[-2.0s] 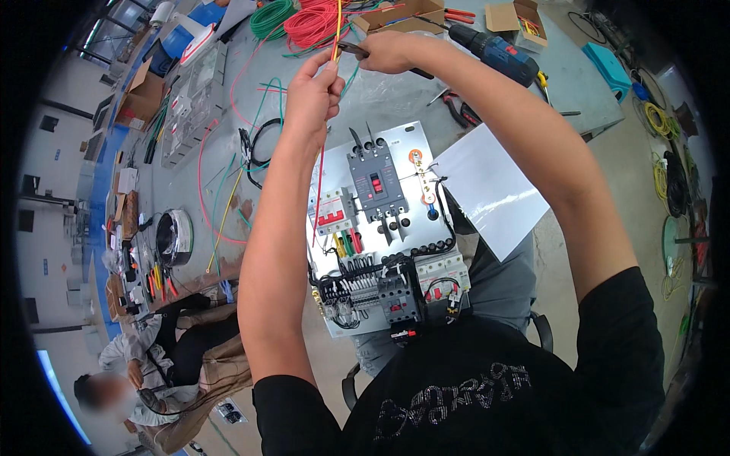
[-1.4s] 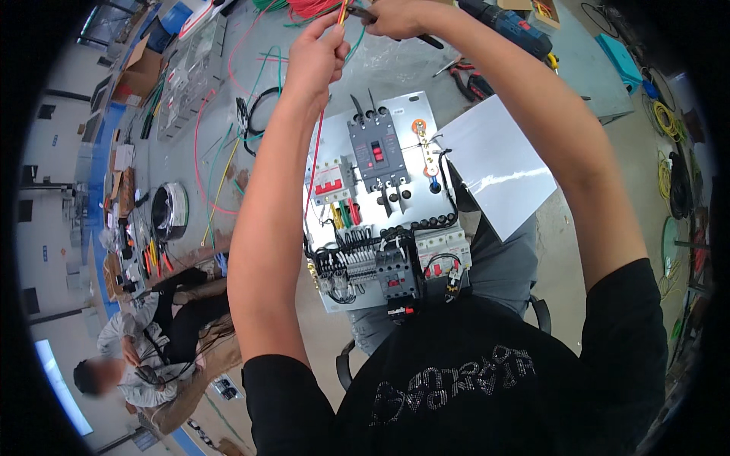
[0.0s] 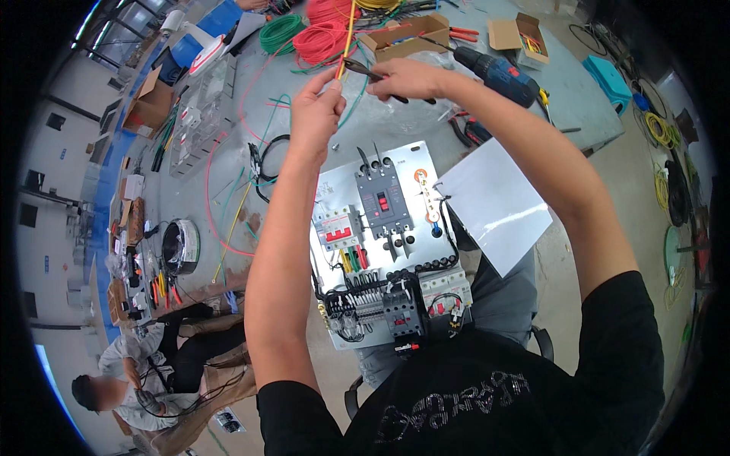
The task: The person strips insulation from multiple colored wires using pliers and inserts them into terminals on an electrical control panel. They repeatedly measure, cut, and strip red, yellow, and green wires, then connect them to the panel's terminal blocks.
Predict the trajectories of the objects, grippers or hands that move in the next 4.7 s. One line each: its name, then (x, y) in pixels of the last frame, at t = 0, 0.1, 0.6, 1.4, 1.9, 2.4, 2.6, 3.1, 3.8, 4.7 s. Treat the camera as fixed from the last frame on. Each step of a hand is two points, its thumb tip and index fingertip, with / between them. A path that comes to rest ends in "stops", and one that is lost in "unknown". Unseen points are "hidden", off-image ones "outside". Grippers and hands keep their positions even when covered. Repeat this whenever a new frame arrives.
dark cutting pliers: (374, 75) (370, 76) (375, 69) (374, 244) (413, 311) (435, 371) (436, 361) (433, 368) (452, 71) (377, 227)
short red wire: (318, 171) (338, 79) (282, 168) hidden hidden hidden hidden hidden (334, 238) (345, 238)
short yellow wire: (340, 78) (340, 80) (285, 90) (299, 218) (322, 251) (337, 281) (339, 276) (335, 291) (330, 306) (366, 255)
left hand: (340, 83)/(341, 73) (341, 85)/(343, 77) (284, 89)/(299, 85) (293, 223)/(311, 200) (310, 252)/(323, 228) (325, 258)/(338, 236) (327, 256)/(339, 233) (325, 258)/(334, 236) (330, 302)/(345, 288) (368, 298)/(386, 286)
right hand: (370, 92)/(379, 88) (369, 92)/(382, 92) (363, 86)/(366, 89) (317, 248)/(312, 232) (361, 275)/(326, 276) (355, 318)/(336, 319) (351, 316)/(334, 310) (345, 323)/(332, 320) (384, 69)/(384, 65) (353, 248)/(355, 244)

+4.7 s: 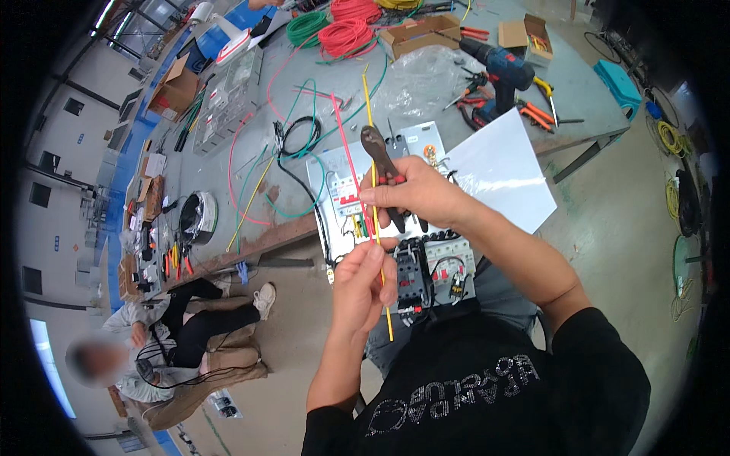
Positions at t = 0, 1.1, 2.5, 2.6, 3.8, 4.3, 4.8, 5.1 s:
dark cutting pliers: (386, 171) (434, 110) stops
short red wire: (357, 188) (346, 164) (345, 181) (348, 181) (359, 214) (351, 210) (369, 210) (362, 201)
short yellow wire: (375, 205) (368, 140) (393, 154) (386, 154) (384, 164) (366, 147) (386, 158) (372, 177)
left hand: (375, 247)/(393, 240) (364, 235)/(370, 228) (386, 253)/(391, 254) (385, 253)/(390, 252) (370, 256)/(387, 256) (362, 252)/(376, 255) (377, 258)/(395, 259) (368, 230)/(389, 232)
right hand: (364, 194)/(366, 195) (375, 161)/(372, 165) (391, 96)/(386, 104) (382, 123)/(377, 127) (378, 99)/(373, 106) (360, 145)/(357, 151) (377, 51)/(372, 66) (361, 139)/(355, 158)

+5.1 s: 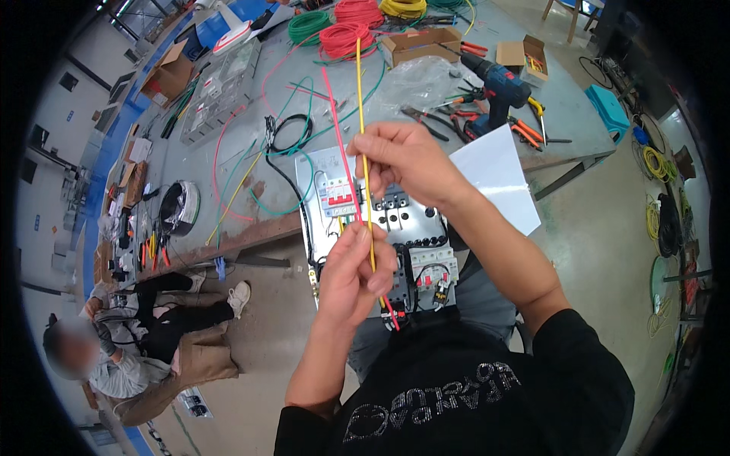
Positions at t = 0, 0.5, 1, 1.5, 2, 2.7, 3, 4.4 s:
short red wire: (354, 199) (363, 201) (352, 208) (358, 239) (362, 292) (368, 246) (345, 234) (352, 200)
short yellow wire: (366, 177) (373, 168) (366, 144) (380, 163) (397, 215) (395, 217) (365, 204) (362, 122)
left hand: (358, 229)/(379, 233) (370, 243)/(387, 246) (366, 251)/(378, 250) (380, 284)/(389, 288) (380, 332)/(392, 335) (380, 324)/(385, 327) (362, 300)/(368, 305) (341, 302)/(359, 310)
right hand: (360, 138)/(351, 156) (365, 112)/(354, 130) (362, 152)/(351, 151) (376, 263)/(374, 252) (393, 168)/(382, 157) (406, 119)/(398, 122) (368, 150)/(364, 154) (356, 105)/(359, 113)

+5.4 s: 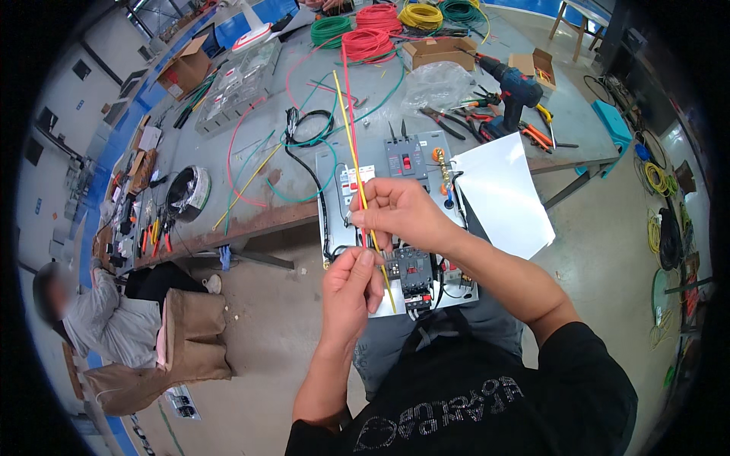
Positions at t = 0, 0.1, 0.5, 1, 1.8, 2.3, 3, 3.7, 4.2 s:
short red wire: (355, 154) (359, 153) (395, 181) (413, 160) (399, 134) (386, 142) (446, 98) (391, 153) (426, 124)
short yellow wire: (362, 194) (365, 190) (401, 129) (413, 147) (406, 133) (382, 127) (446, 94) (382, 140) (418, 114)
short green wire: (241, 171) (241, 171) (241, 171) (243, 171) (261, 140) (365, 123) (416, 145) (365, 128) (381, 207)
left hand: (365, 252)/(381, 263) (367, 255)/(384, 265) (390, 275)/(405, 282) (236, 207)/(236, 210) (261, 211)/(272, 213) (371, 213)/(387, 226) (402, 260)/(409, 267) (373, 237)/(384, 251) (381, 274)/(404, 285)
right hand: (356, 219)/(354, 212) (357, 205)/(355, 201) (387, 119)/(387, 124) (411, 141)/(409, 157) (383, 164)/(387, 170) (362, 187)/(366, 187) (410, 101)/(406, 111) (363, 185)/(364, 188) (394, 152)/(380, 149)

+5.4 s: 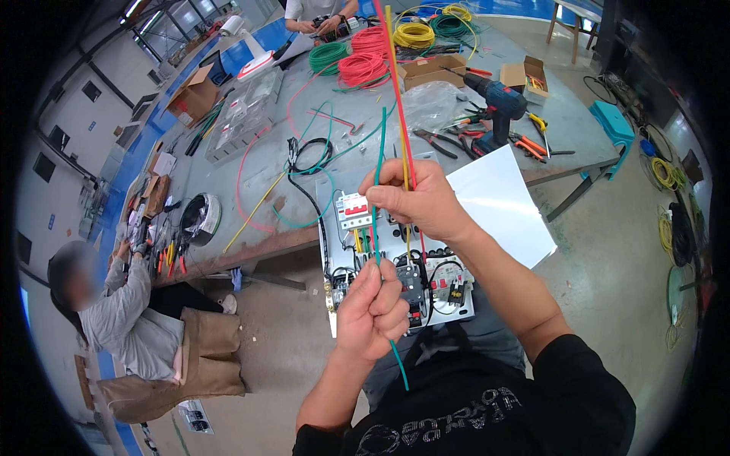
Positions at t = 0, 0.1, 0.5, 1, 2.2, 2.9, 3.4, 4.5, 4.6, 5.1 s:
short red wire: (407, 142) (404, 143) (413, 150) (407, 167) (427, 142) (412, 156) (431, 152) (417, 158) (418, 185) (411, 165)
short yellow wire: (403, 137) (399, 137) (411, 150) (400, 155) (407, 144) (386, 151) (419, 149) (403, 154) (404, 176) (402, 166)
short green wire: (376, 245) (376, 245) (368, 247) (370, 238) (372, 245) (362, 236) (355, 231) (386, 238) (392, 247) (393, 243)
left hand: (369, 268)/(385, 275) (370, 268)/(385, 276) (360, 258)/(382, 266) (367, 248)/(382, 253) (368, 259)/(365, 248) (363, 242)/(367, 238) (352, 233)/(371, 240) (373, 227)/(397, 234) (378, 243)/(403, 251) (386, 263)/(405, 270)
right hand: (371, 191)/(370, 193) (367, 189)/(369, 193) (381, 169)/(380, 184) (372, 208)/(380, 214) (397, 171)/(396, 190) (371, 195)/(366, 198) (408, 143)/(372, 166) (372, 132)/(361, 147) (374, 128)/(363, 145) (368, 102)/(367, 116)

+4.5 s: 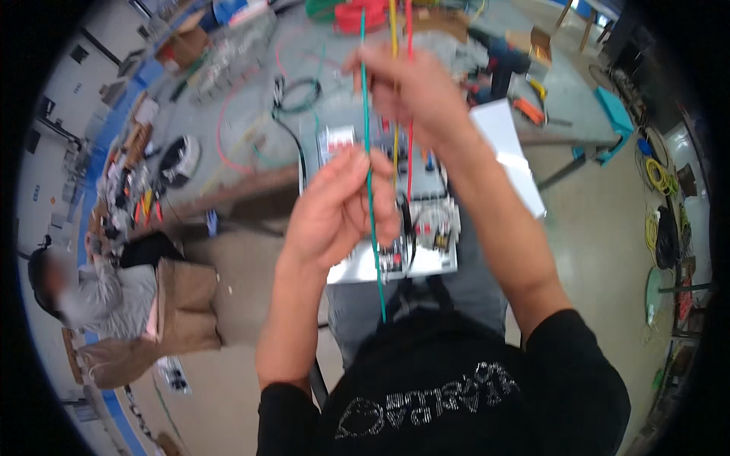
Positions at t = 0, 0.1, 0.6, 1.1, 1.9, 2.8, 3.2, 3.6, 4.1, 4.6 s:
short red wire: (411, 85) (410, 113) (403, 97) (411, 72) (423, 95) (485, 95) (488, 112) (494, 108) (498, 97) (466, 79)
short yellow wire: (396, 80) (395, 102) (392, 97) (401, 71) (411, 93) (471, 108) (478, 123) (487, 117) (495, 106) (458, 79)
short green wire: (370, 169) (376, 177) (377, 176) (379, 149) (381, 127) (468, 97) (466, 109) (475, 106) (486, 101) (450, 94)
long curled green wire: (313, 115) (313, 115) (313, 115) (313, 115) (313, 115) (313, 115) (303, 106) (239, 34) (208, 46) hidden
left hand: (356, 156)/(383, 166) (360, 171)/(389, 182) (368, 198)/(388, 208) (370, 209)/(393, 220) (362, 214)/(388, 213) (325, 139)/(300, 122) (311, 112)/(303, 109) (258, 9)/(260, 17) (226, 13)/(224, 6) (240, 142)/(246, 141)
right hand: (364, 53)/(350, 69) (367, 46)/(353, 66) (362, 27)/(360, 41) (365, 33)/(362, 48) (384, 50)/(369, 69) (475, 65)/(455, 80) (472, 109)/(460, 125) (480, 108)/(473, 130) (491, 107)/(483, 120) (453, 68)/(437, 85)

